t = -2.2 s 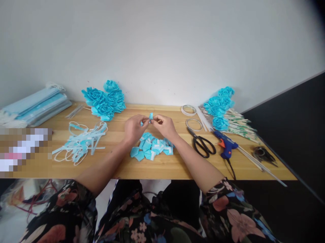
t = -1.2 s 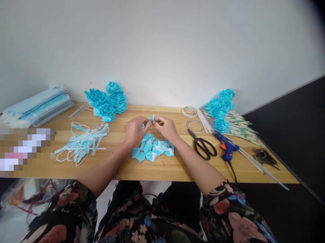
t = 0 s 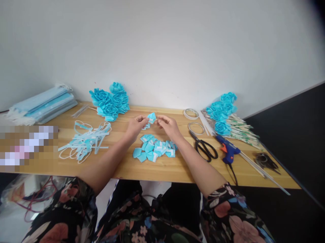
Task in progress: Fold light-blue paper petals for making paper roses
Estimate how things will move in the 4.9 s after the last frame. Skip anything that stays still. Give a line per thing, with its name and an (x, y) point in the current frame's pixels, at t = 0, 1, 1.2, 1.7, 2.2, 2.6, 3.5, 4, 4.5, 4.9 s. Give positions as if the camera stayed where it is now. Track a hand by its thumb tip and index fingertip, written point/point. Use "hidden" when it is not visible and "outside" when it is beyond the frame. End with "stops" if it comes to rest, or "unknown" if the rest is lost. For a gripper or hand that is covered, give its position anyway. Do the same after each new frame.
right hand: (159, 120)/(156, 119) (155, 123)/(154, 125) (156, 123)/(154, 124) (156, 124)/(154, 125) (156, 123)/(155, 125) (156, 124)/(155, 126) (156, 123)/(155, 125) (156, 123)/(155, 125) (160, 118)/(157, 121) (156, 122)/(154, 122)

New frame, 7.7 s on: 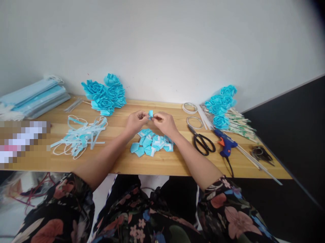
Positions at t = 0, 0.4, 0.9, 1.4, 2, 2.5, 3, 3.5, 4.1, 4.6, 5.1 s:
right hand: (153, 119)/(153, 121) (154, 116)/(155, 120) (154, 117)/(154, 120) (152, 118)/(154, 120) (155, 114)/(155, 115) (153, 117)/(153, 118) (154, 118)/(151, 118) (153, 118)/(151, 119) (154, 118)/(150, 120) (156, 115)/(153, 113) (153, 116)/(154, 120)

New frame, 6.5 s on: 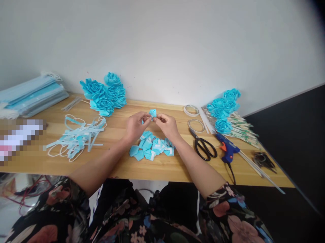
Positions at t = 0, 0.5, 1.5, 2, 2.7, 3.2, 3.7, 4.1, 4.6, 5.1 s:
light-blue folded petal: (153, 113) (154, 115) (153, 114) (155, 114) (154, 116) (154, 115) (154, 116) (152, 119) (150, 121) (149, 121)
small white tape backing strip: hidden hidden (148, 115) (97, 92) (79, 123) hidden hidden hidden hidden hidden
left hand: (150, 119)/(150, 117) (150, 119)/(150, 118) (147, 116)/(145, 119) (94, 94)/(94, 96) (78, 127)/(80, 124) (125, 125)/(129, 124) (138, 128)/(141, 126) stops

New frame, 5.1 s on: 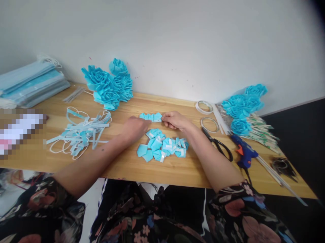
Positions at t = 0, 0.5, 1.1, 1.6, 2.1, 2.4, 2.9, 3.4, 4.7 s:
light-blue folded petal: (158, 117) (157, 119) (157, 119) (158, 120) (157, 121) (156, 120) (155, 121) (153, 122) (156, 120)
left hand: (147, 125)/(149, 126) (145, 123)/(149, 119) (147, 124)/(151, 122) (146, 125)/(150, 125) (142, 119)/(146, 117) (134, 119)/(137, 119) (136, 117)/(140, 116) (138, 122)/(141, 121) (135, 116)/(139, 114)
right hand: (162, 119)/(165, 123) (162, 120)/(165, 124) (161, 121)/(164, 125) (166, 116)/(157, 115) (163, 118)/(154, 118) (164, 118)/(154, 118) (162, 119)/(150, 116) (157, 119)/(149, 118) (162, 116)/(149, 111)

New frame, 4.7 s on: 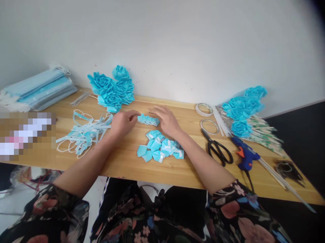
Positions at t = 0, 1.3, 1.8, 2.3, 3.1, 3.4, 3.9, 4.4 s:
light-blue folded petal: (155, 122) (155, 122) (155, 122) (155, 122) (150, 121) (146, 121) (148, 121) (151, 121)
right hand: (161, 118)/(149, 113) (170, 117)/(161, 108) (172, 115)/(163, 108) (169, 117)/(160, 110) (154, 115)/(144, 115) (148, 115)/(139, 115) (149, 117)/(139, 116) (152, 116)/(145, 118)

